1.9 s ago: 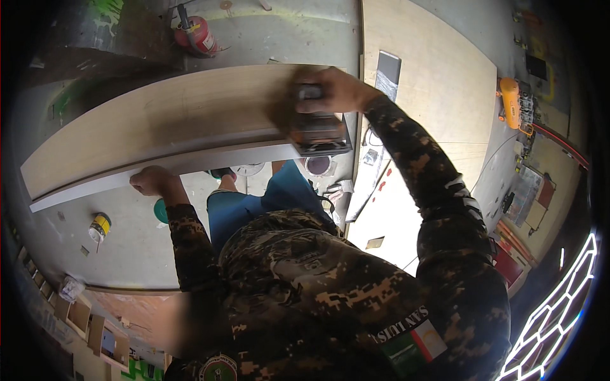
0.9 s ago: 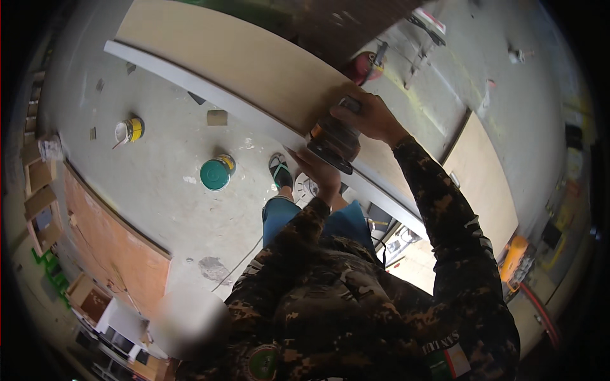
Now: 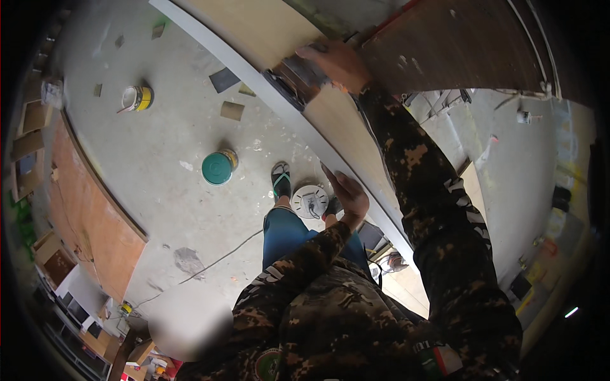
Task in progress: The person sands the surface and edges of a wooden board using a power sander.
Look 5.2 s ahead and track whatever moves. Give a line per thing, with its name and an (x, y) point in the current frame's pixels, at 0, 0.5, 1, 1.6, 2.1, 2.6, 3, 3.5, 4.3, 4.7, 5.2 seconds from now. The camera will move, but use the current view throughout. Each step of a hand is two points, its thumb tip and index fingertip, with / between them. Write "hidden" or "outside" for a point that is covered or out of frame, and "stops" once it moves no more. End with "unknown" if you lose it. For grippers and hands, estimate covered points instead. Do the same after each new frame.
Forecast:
black and orange power sander: (298, 78) (372, 172) (336, 123) (247, 25) (286, 66) (373, 181) (412, 244) (418, 253) (409, 249) (371, 206) (419, 258)
left hand: (341, 174)/(323, 160) (318, 170)/(312, 158) (337, 174)/(319, 162) (353, 183)/(333, 168) (344, 179)/(330, 166) (317, 169)/(304, 156) (297, 162)/(290, 147) (292, 157)/(285, 142) (280, 158)/(284, 148) (285, 159)/(279, 149) (291, 158)/(292, 146)
right hand: (298, 50)/(308, 55) (380, 152)/(384, 137) (340, 100)/(347, 91) (245, 1)/(257, 8) (284, 39)/(296, 45) (381, 161)/(385, 152) (418, 235)/(421, 218) (422, 244)/(426, 230) (414, 239)/(418, 223) (380, 189)/(384, 174) (425, 248)/(428, 237)

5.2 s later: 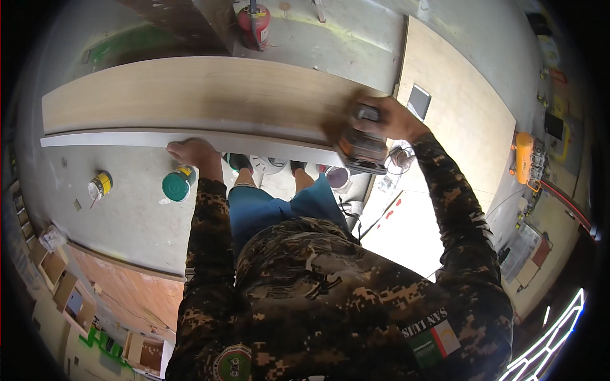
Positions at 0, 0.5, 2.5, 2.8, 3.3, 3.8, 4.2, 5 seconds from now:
black and orange power sander: (363, 141) (322, 135) (108, 105) (159, 102) (314, 125) (406, 162) (381, 161) (314, 135)
left hand: (169, 146)/(172, 135) (173, 155)/(175, 142) (218, 132)/(217, 127) (211, 134)/(203, 130) (174, 142)/(176, 130) (169, 120)/(168, 124) (176, 127)/(170, 129) (155, 118)/(176, 118)
right hand: (359, 125)/(357, 109) (318, 118)/(314, 97) (86, 97)/(100, 84) (139, 91)/(157, 75) (302, 104)/(310, 92) (412, 163)/(435, 142) (383, 163)/(412, 153) (311, 138)/(341, 121)

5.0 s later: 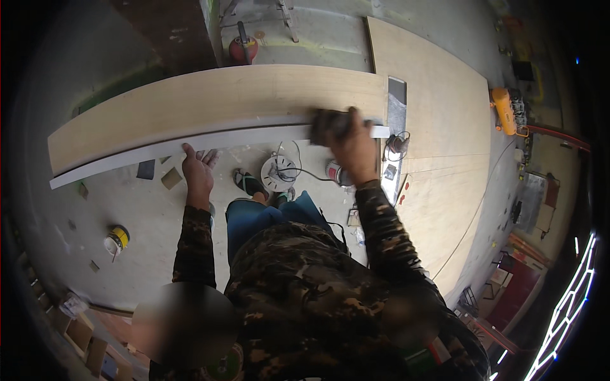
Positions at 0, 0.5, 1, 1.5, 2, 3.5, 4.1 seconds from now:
black and orange power sander: (333, 128) (269, 130) (352, 132) (224, 145) (350, 144) (392, 139) (300, 132)
left hand: (183, 143)/(199, 144) (178, 136)/(191, 140) (121, 154)/(144, 143) (129, 163)/(153, 153) (132, 159)/(156, 149) (125, 162)/(145, 151) (121, 158)/(138, 150)
right hand: (332, 130)/(351, 112) (269, 142)/(276, 113) (351, 137)/(373, 120) (220, 160)/(229, 130) (354, 148)/(376, 136) (396, 137)/(412, 131) (295, 141)/(314, 118)

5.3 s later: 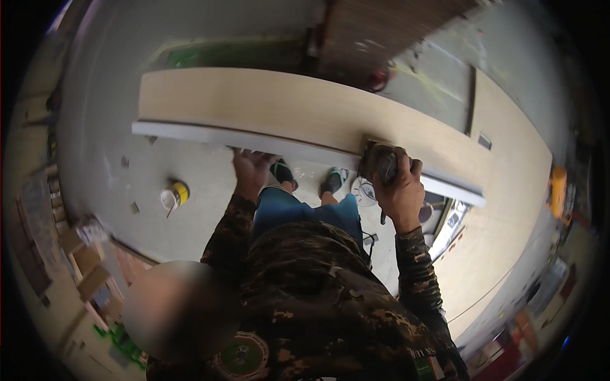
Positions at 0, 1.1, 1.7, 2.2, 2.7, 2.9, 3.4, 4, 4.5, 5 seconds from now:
black and orange power sander: (380, 162) (271, 137) (465, 194) (462, 197) (414, 188) (457, 213) (464, 205) (460, 201) (443, 193) (368, 177)
left hand: (232, 140)/(255, 131) (243, 142)/(259, 132) (218, 145)/(228, 133) (214, 141)/(229, 132) (250, 144)/(279, 131) (250, 154)/(281, 139) (260, 157)/(270, 146) (261, 159)/(272, 144) (248, 161)/(267, 145) (257, 166)/(275, 150)
right hand: (379, 175)/(397, 148) (272, 158)/(264, 127) (466, 200)/(483, 188) (461, 203)/(478, 194) (412, 204)/(433, 179) (457, 229)/(480, 206) (472, 206)/(479, 187) (466, 194)/(461, 182) (448, 188)/(438, 172) (368, 162)/(362, 140)

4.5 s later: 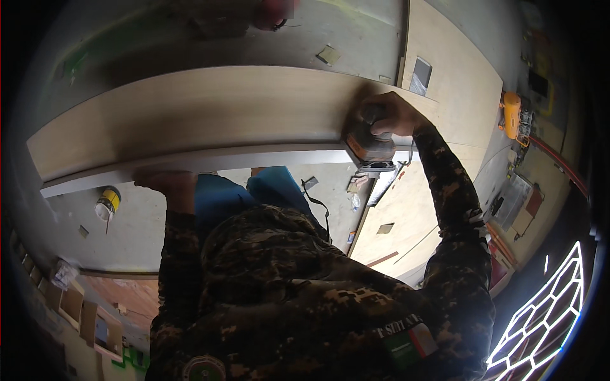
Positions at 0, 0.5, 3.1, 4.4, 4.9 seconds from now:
black and orange power sander: (370, 138) (261, 143) (140, 147) (296, 151) (403, 158)
left hand: (135, 164)/(151, 134) (150, 161)/(166, 132) (245, 151)/(245, 136) (179, 156)/(195, 129) (141, 137)/(157, 122)
right hand: (376, 132)/(361, 112) (254, 126)/(247, 97) (127, 123)/(127, 106) (303, 132)/(307, 116) (408, 160)/(424, 158)

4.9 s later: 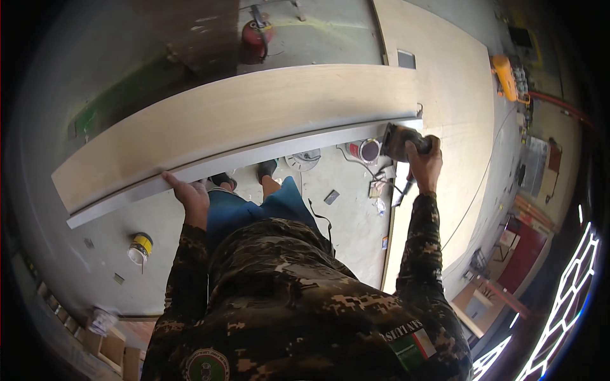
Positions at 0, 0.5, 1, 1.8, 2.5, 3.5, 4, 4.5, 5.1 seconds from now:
black and orange power sander: (404, 144) (333, 144) (359, 137) (321, 148) (342, 148) (368, 131) (415, 127) (282, 153) (418, 145)
left hand: (162, 172)/(174, 160) (164, 173)/(176, 164) (167, 174)/(179, 166) (163, 179)/(175, 172) (154, 170)/(174, 162) (144, 162)/(163, 155) (149, 166)/(163, 162) (155, 171)/(166, 162) (160, 183)/(167, 177)
right hand: (410, 144)/(425, 138) (329, 153)/(349, 134) (359, 144)/(379, 127) (323, 155)/(339, 140) (334, 158)/(353, 141) (364, 139)/(380, 124) (418, 127)/(430, 121) (266, 176)/(272, 142) (424, 150)/(438, 129)

